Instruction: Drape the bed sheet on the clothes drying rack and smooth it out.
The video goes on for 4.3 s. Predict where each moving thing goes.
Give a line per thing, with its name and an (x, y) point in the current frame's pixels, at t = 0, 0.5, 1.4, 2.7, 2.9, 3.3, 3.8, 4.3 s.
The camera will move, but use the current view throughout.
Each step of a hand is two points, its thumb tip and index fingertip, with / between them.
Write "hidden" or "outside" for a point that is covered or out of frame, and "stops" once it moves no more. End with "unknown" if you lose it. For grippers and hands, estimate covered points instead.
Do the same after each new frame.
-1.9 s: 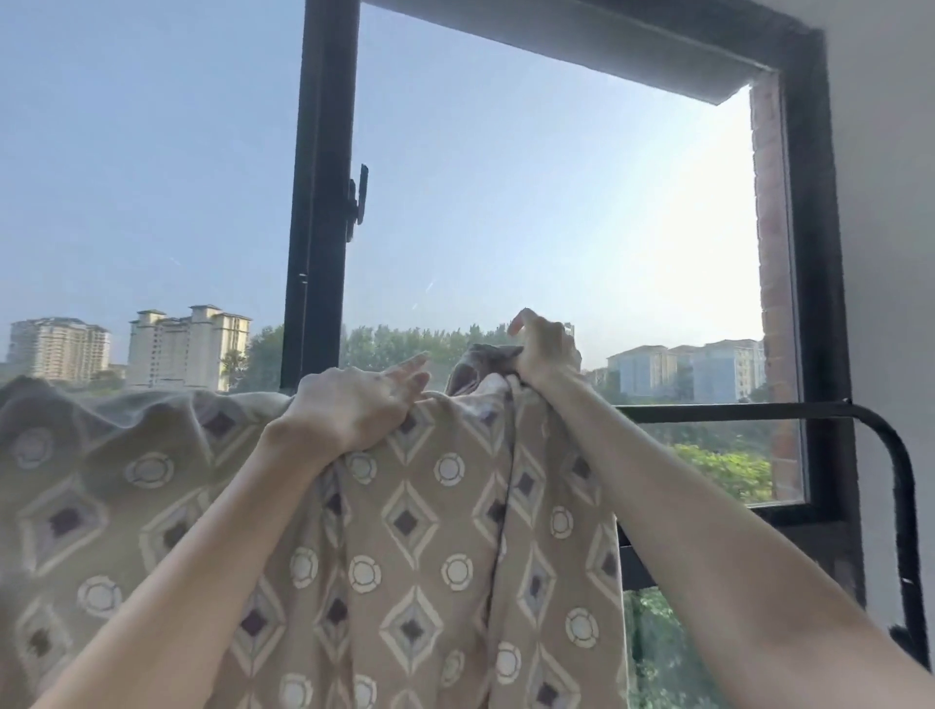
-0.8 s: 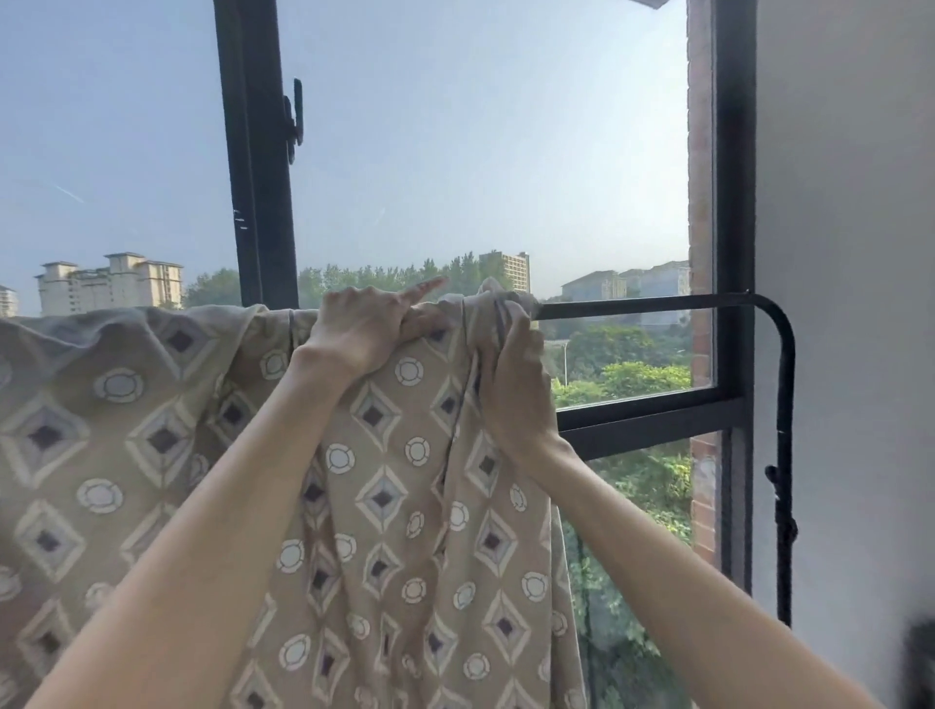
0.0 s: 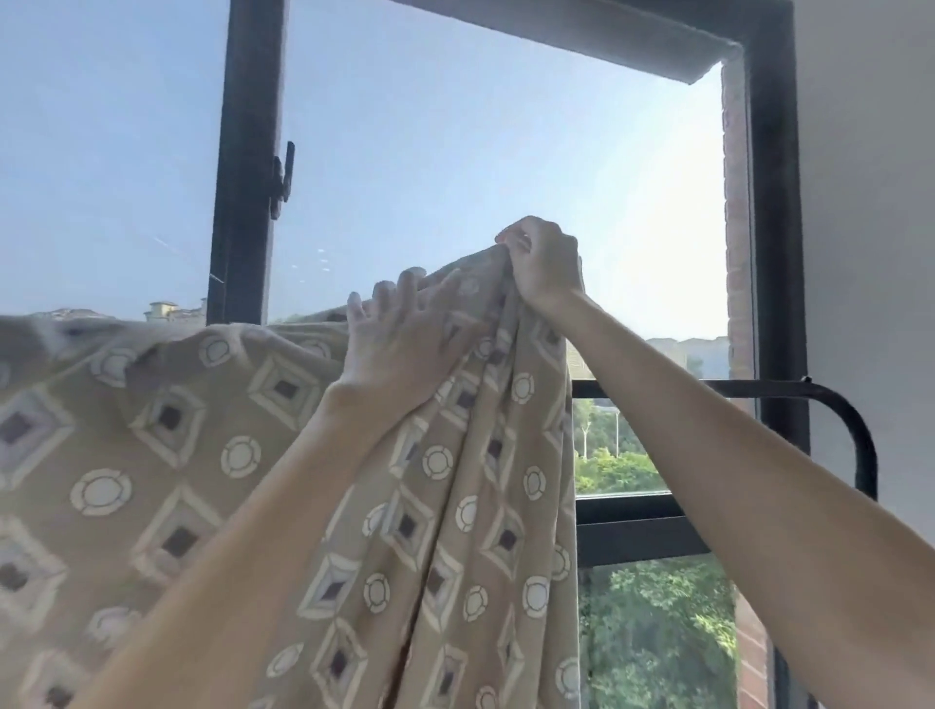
beige diamond-patterned bed sheet: (358, 519) (357, 547) (368, 567) (353, 466) (346, 487) (336, 504) (338, 533) (245, 547)
left hand: (483, 320)/(460, 267) (495, 382)/(445, 396) (530, 389)/(515, 338) (400, 253)/(390, 278) (410, 329)/(416, 338) (409, 341)/(410, 357) (424, 363)/(399, 361) (461, 400)/(481, 349)
right hand: (520, 235)/(502, 240) (514, 359)/(538, 376) (607, 342)/(606, 361) (582, 205)/(568, 223) (563, 236)/(554, 259) (560, 305)/(571, 307) (513, 370)/(543, 397) (509, 385)/(546, 394)

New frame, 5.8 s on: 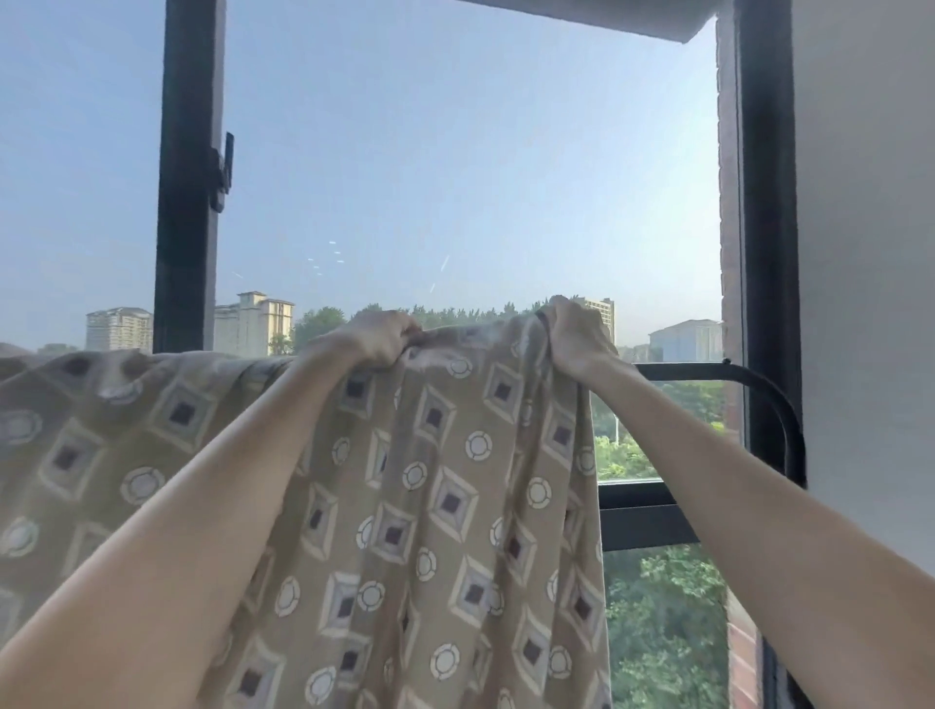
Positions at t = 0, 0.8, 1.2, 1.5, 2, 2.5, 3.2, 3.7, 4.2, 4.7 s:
beige diamond-patterned bed sheet: (321, 526) (323, 552) (284, 587) (208, 616) (135, 601) (121, 583) (111, 569) (173, 533) (136, 561) (100, 601)
left hand: (417, 334)/(419, 351) (451, 379)/(433, 366) (417, 384)/(407, 370) (248, 391)/(236, 353) (234, 332)/(253, 342) (179, 396)/(127, 347) (72, 271)/(87, 264) (206, 355)/(191, 358) (179, 354)/(167, 354) (77, 434)/outside
right hand: (560, 312)/(551, 333) (528, 306)/(537, 311) (458, 366)/(453, 364) (448, 363)/(453, 375) (289, 355)/(307, 374) (309, 329)/(316, 364) (333, 287)/(340, 315) (345, 309)/(351, 343) (148, 375)/(189, 364) (155, 376)/(184, 367)

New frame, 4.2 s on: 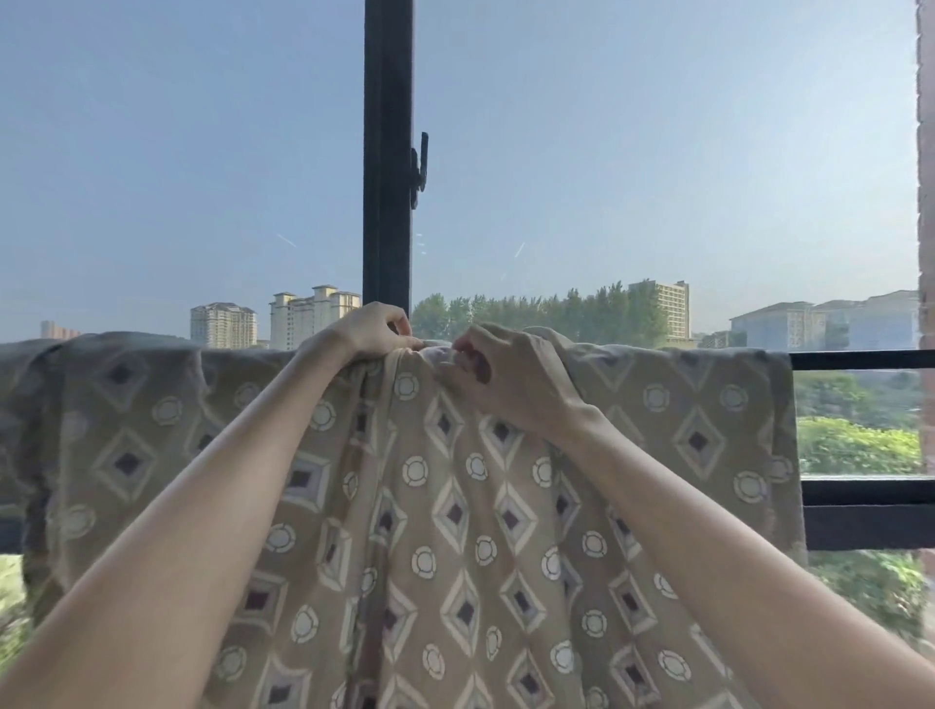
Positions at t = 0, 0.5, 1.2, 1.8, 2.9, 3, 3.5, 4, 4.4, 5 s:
beige diamond-patterned bed sheet: (424, 526) (418, 558) (329, 587) (305, 613) (352, 448) (355, 458) (334, 489) (328, 528) (329, 515) (313, 551)
left hand: (426, 341)/(408, 342) (389, 412)/(314, 374) (292, 370)/(295, 365) (271, 365)/(267, 369) (307, 202)/(298, 218) (306, 258)/(311, 277) (282, 304)/(294, 309) (219, 390)/(222, 377) (187, 312)/(182, 309) (224, 368)/(178, 382)
right hand: (440, 360)/(457, 350) (436, 361)/(444, 353) (358, 419)/(405, 354) (361, 475)/(405, 453) (424, 203)/(409, 203) (415, 228)/(404, 232) (416, 294)/(409, 300) (402, 287)/(413, 294) (413, 294)/(416, 298) (420, 306)/(423, 299)

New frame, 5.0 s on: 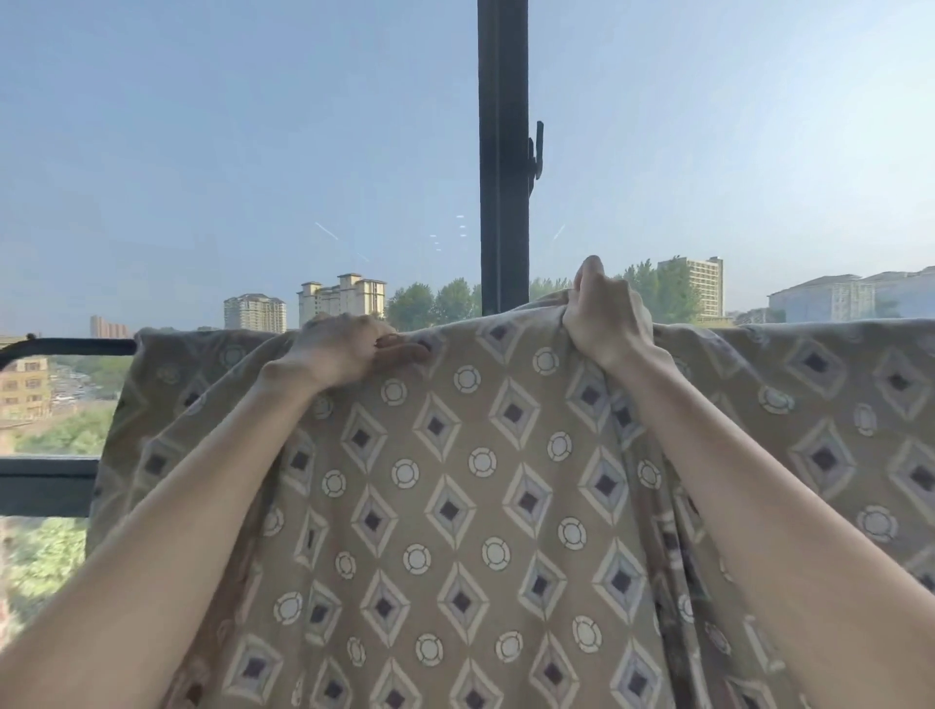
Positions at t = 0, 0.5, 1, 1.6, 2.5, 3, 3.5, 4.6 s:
beige diamond-patterned bed sheet: (511, 512) (496, 519) (382, 547) (316, 586) (300, 577) (293, 576) (325, 573) (334, 480)
left hand: (430, 352)/(377, 365) (388, 351)/(352, 357) (236, 338)/(255, 335) (165, 446)/(180, 446) (145, 391)/(184, 387) (176, 412)/(185, 397) (240, 421)/(253, 416) (196, 302)/(220, 297)
right hand: (584, 291)/(583, 285) (438, 325)/(443, 330) (320, 350)/(348, 341) (281, 343)/(321, 341) (290, 335)/(292, 344) (286, 314)/(290, 333) (296, 308)/(300, 322) (324, 289)/(317, 300)

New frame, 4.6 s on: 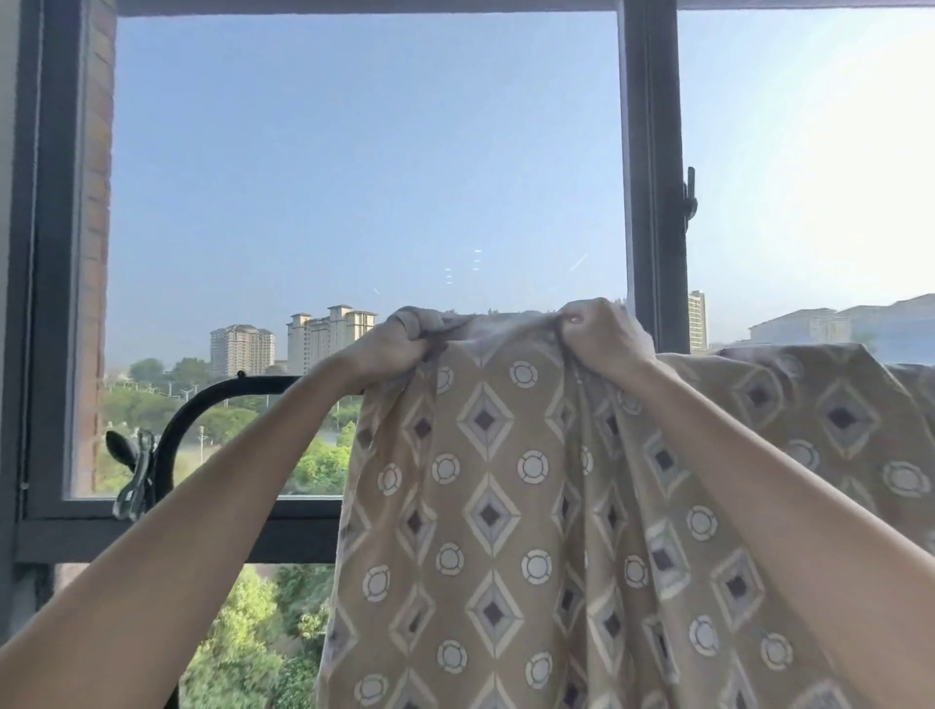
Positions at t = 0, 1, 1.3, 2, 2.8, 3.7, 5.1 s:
beige diamond-patterned bed sheet: (614, 519) (627, 599) (630, 605) (591, 536) (569, 528) (637, 602) outside
left hand: (456, 337)/(474, 332) (450, 487)/(445, 483) (392, 449)/(339, 487) (358, 301)/(313, 338) (343, 354)/(350, 351) (440, 371)/(430, 379) outside/(914, 355)
right hand: (569, 324)/(551, 335) (517, 346)/(547, 369) (525, 393)/(535, 371) (549, 263)/(549, 278) (472, 343)/(484, 348) (569, 379)/(560, 374) outside

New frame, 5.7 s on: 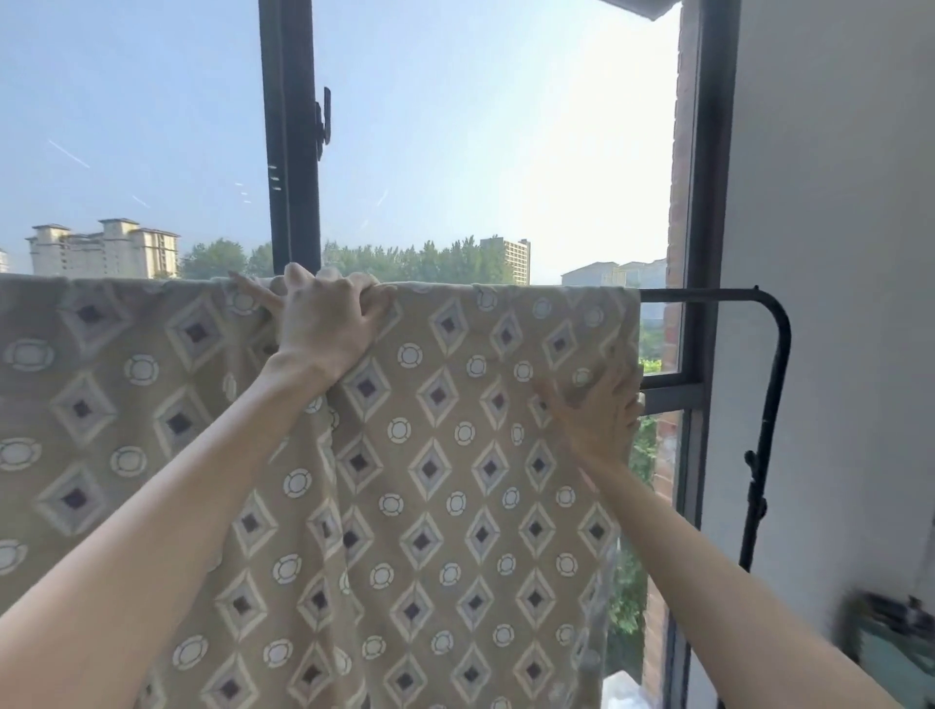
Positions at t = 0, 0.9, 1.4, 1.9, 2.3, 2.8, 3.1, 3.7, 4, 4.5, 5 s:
beige diamond-patterned bed sheet: (336, 497) (379, 469) (400, 399) (407, 386) (398, 401) (407, 413) (413, 421) (452, 439) (449, 434) (464, 402) (462, 418)
left hand: (390, 288)/(366, 286) (429, 320)/(418, 279) (397, 173)/(379, 210) (422, 307)/(432, 298) (444, 276)/(430, 270) (491, 298)/(486, 284) (493, 291)/(489, 276) (550, 303)/(545, 273) (524, 264)/(517, 278) (526, 296)/(520, 295) (553, 275)/(547, 270)
right hand: (534, 375)/(624, 343) (614, 223)/(612, 223) (628, 153)/(649, 151) (594, 150)/(605, 139) (587, 204)/(597, 199) (577, 227)/(590, 222) (576, 251)/(608, 243) (629, 308)/(659, 295) (656, 269)/(664, 277) (651, 183)/(661, 179) (643, 240)/(651, 234)

